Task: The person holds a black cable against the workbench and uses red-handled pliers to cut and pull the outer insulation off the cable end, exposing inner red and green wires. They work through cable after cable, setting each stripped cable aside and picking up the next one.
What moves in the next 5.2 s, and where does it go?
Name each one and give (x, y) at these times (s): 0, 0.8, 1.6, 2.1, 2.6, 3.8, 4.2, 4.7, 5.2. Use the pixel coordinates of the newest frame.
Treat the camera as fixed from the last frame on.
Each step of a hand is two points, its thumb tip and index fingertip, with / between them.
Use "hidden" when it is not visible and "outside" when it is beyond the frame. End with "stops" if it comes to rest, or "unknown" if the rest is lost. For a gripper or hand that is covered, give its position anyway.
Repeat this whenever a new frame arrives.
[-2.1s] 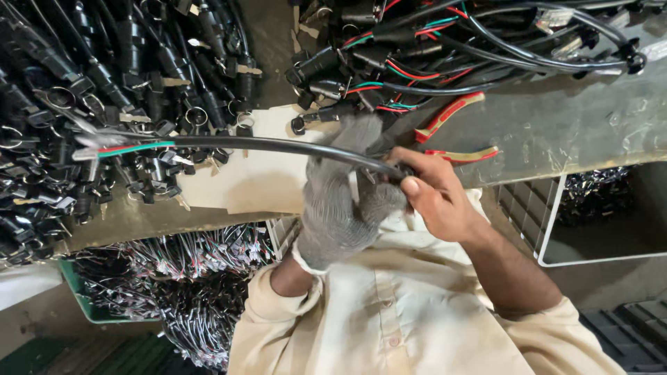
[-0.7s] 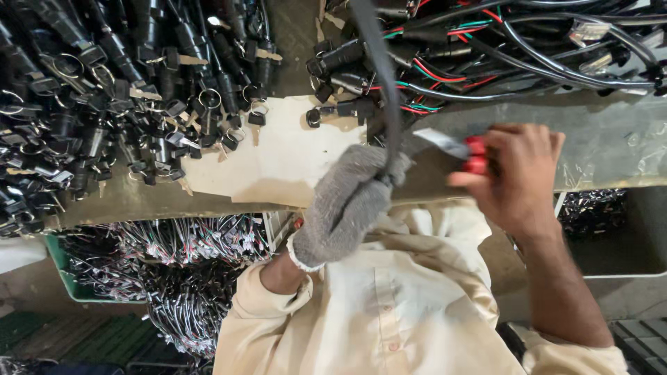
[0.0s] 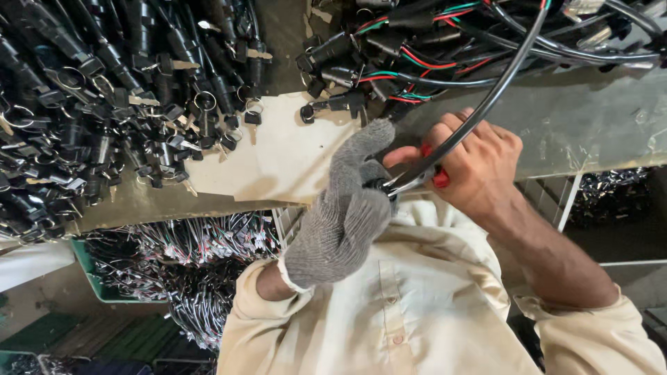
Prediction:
red-handled pliers: (432, 172) (426, 181) (431, 154) (434, 136) stops
black cable with key switch: (479, 112) (448, 90) (503, 138) (259, 25) hidden hidden hidden hidden hidden
black cable with key switch: hidden hidden hidden hidden (405, 42) (359, 209) (542, 260) (360, 68) (309, 151)
left hand: (392, 230)/(397, 165) (380, 201)/(374, 156) (411, 231)/(414, 166) (275, 136)/(225, 89) (369, 106)/(331, 46) (351, 191)/(364, 190) (482, 271)/(493, 260) (365, 137)/(382, 112) (376, 166)/(374, 147)
right hand: (395, 154)/(441, 151) (424, 188)/(435, 170) (401, 171)/(424, 156) (400, 161)/(443, 106) (471, 36)/(460, 33) (370, 225)/(366, 186) outside/(589, 249) (409, 140)/(420, 47) (412, 194)/(409, 153)

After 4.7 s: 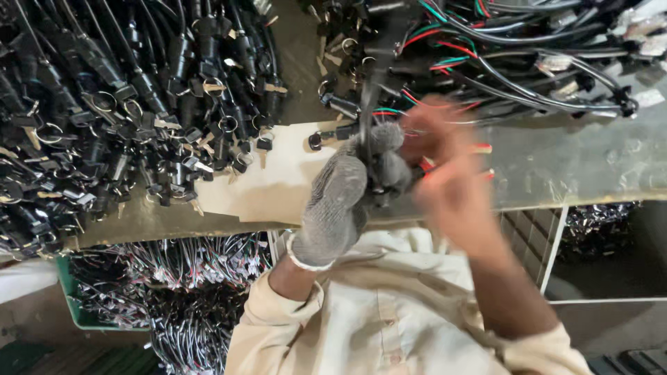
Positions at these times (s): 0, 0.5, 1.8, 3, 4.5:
red-handled pliers: (426, 167) (426, 167) (426, 167) (458, 174) (426, 209)
black cable with key switch: (368, 109) (316, 179) (303, 198) (415, 118) (465, 127)
left hand: (370, 168)/(385, 147) (378, 195)/(376, 177) (398, 223)/(411, 190) (380, 211)/(385, 183) (379, 221)/(380, 177)
right hand: (410, 172)/(419, 95) (411, 222)/(407, 184) (401, 211)/(384, 198) (437, 197)/(462, 170) (416, 209)/(434, 195)

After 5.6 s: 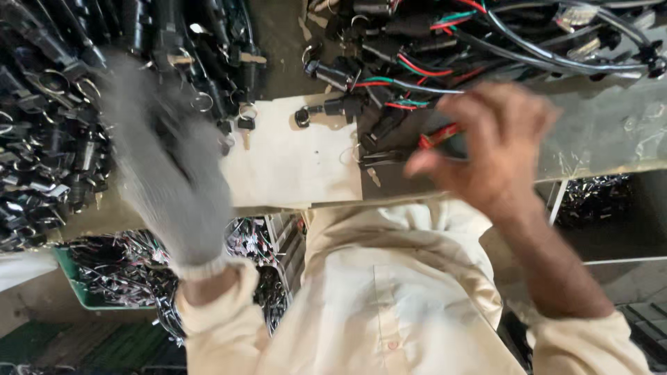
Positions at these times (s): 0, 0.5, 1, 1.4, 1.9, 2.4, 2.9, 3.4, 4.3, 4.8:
black cable with key switch: hidden (436, 14) (452, 131) (364, 229) (331, 186) (537, 264) (457, 137) (304, 129) (285, 213) (276, 175)
left hand: (215, 134)/(130, 84) (386, 133)/(329, 74) (406, 206)/(415, 187) (413, 171)/(424, 149) (284, 191)/(333, 152) (492, 281)/(503, 249) (398, 216)/(423, 205) (370, 167)/(369, 142) (400, 190)/(388, 170) (389, 182)/(379, 163)
right hand: (414, 151)/(451, 96) (517, 82)/(494, 90) (495, 165)/(470, 116) (407, 237)/(384, 224) (354, 213)/(365, 202) (590, 308)/(536, 314) outside/(559, 76) (390, 202)/(394, 147) (408, 182)/(403, 150) (395, 185)/(398, 154)

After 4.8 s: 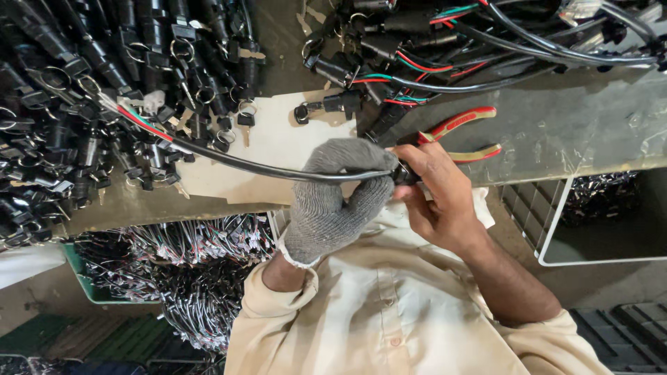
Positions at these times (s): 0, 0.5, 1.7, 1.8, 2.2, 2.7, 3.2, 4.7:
red-handled pliers: (436, 140) (436, 140) (436, 140) (436, 140) (426, 155) (423, 174) (418, 173) (404, 169)
black cable with key switch: (276, 172) (283, 156) (367, 88) (366, 75) (371, 79) (495, 127) (456, 104) (450, 88)
left hand: (389, 180)/(378, 160) (385, 177)/(370, 128) (390, 181)/(395, 178) (386, 175)/(392, 166) (360, 171)/(371, 145) (379, 213)/(381, 172) (378, 212)/(377, 153) (372, 191)/(356, 135)
right hand: (395, 183)/(398, 151) (393, 179)/(394, 148) (404, 199)/(382, 167) (412, 180)/(401, 142) (412, 178)/(438, 127) (424, 184)/(419, 153) (406, 183)/(413, 155) (391, 177)/(406, 149)

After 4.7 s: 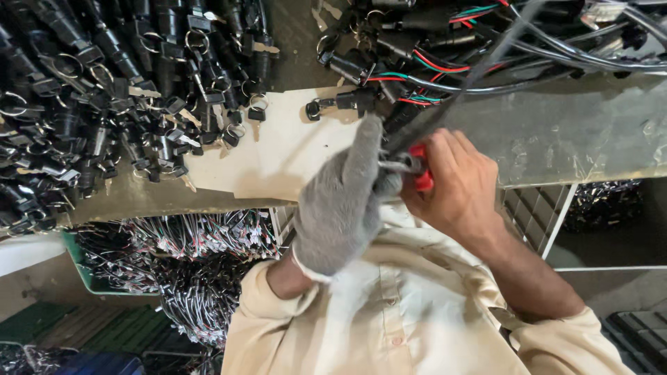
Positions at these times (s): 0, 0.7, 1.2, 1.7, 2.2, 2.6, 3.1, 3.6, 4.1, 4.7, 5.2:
red-handled pliers: (415, 167) (447, 147) stops
black cable with key switch: hidden outside (515, 101) (351, 215) (479, 236) (482, 223) (410, 112) (301, 175) (307, 147) (328, 144) (299, 179)
left hand: (381, 188)/(369, 131) (410, 96)/(362, 7) (412, 179)/(412, 135) (345, 186)/(359, 154) (443, 269)/(449, 223) (474, 253)/(454, 206) (389, 183)/(415, 178) (398, 195)/(383, 152) (411, 192)/(396, 160) (402, 189)/(386, 135) (415, 213)/(423, 161)
right hand: (399, 176)/(416, 148) (501, 29)/(502, 23) (535, 120)/(463, 118) (371, 241)/(381, 225) (495, 258)/(452, 222) outside (447, 149)/(440, 125) (420, 181)/(419, 142) (416, 194)/(412, 154) (411, 199)/(408, 161) (421, 199)/(399, 184)

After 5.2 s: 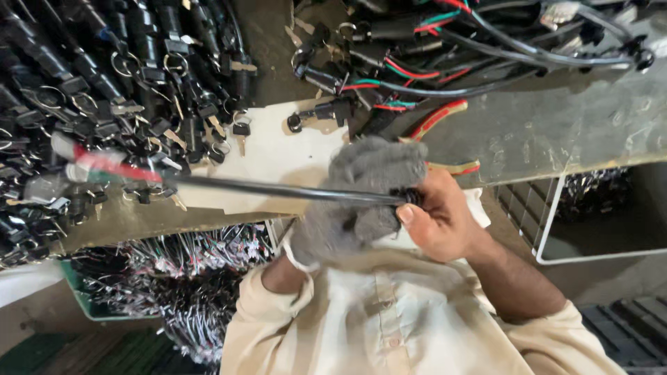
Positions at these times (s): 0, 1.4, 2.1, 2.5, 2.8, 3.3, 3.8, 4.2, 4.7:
red-handled pliers: (429, 146) (469, 145) (429, 174) (419, 179) (421, 187) (425, 190) (435, 194) (435, 195) hidden
black cable with key switch: (281, 191) (399, 93) (447, 111) (431, 93) (417, 91) (454, 103) (474, 110) (489, 112) (492, 176)
left hand: (398, 216)/(399, 165) (370, 193)/(383, 167) (394, 225)/(392, 163) (381, 212)/(366, 166) (381, 204)/(363, 158) (402, 225)/(381, 173) (401, 223)/(390, 173) (383, 203)/(393, 164) (401, 246)/(415, 178)
right hand: (402, 201)/(381, 188) (443, 168)/(453, 139) (405, 174)/(418, 149) (406, 183)/(424, 159) (413, 191)/(423, 172) (405, 186)/(414, 165) (409, 181)/(431, 177) (417, 189)/(431, 175) (402, 193)/(418, 170)

